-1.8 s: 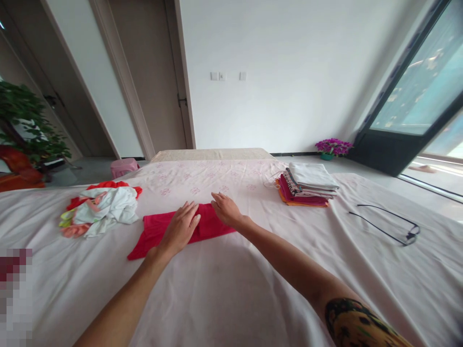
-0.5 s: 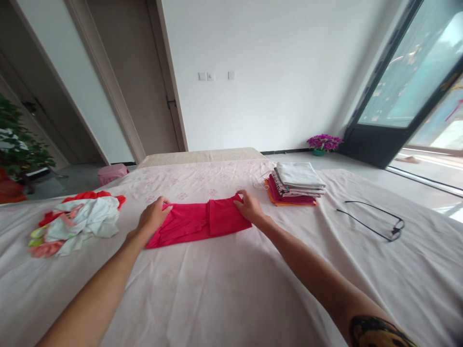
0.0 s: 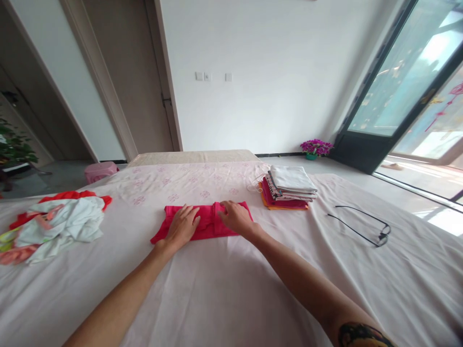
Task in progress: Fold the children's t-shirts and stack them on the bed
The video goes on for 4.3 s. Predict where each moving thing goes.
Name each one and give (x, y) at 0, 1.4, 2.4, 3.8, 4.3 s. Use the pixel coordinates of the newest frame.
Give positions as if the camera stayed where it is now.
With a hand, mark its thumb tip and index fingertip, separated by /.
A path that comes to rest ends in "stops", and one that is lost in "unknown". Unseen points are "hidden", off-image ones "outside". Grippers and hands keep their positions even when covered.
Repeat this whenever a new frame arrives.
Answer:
crimson t-shirt: (204, 221) (204, 222) (202, 222) (177, 222) (182, 224)
left hand: (198, 217)/(199, 209) (202, 219)/(206, 213) (218, 214)/(218, 204) unknown
right hand: (222, 211)/(222, 206) (214, 208)/(213, 201) (239, 214)/(240, 212) (190, 240)/(190, 215) (184, 227)/(186, 211)

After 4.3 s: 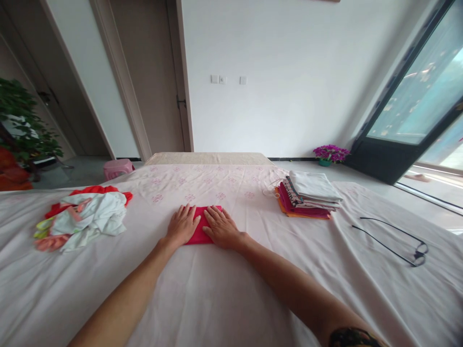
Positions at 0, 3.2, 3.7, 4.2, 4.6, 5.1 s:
crimson t-shirt: (200, 225) (315, 158) (321, 175) (322, 177) (319, 182) (319, 182)
right hand: (204, 228)/(204, 212) (319, 156)/(315, 157) (328, 175)/(325, 175) (327, 176)/(326, 177) (320, 170)/(314, 164) (296, 168)/(287, 166)

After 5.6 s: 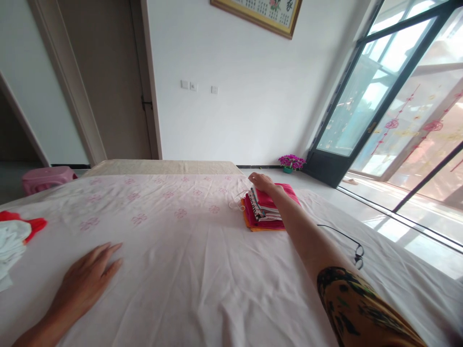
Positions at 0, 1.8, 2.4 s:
white t-shirt with coral trim: (11, 239) hidden (193, 238)
right hand: (251, 179)/(249, 179) (209, 247)/(201, 245) (221, 233)/(216, 225)

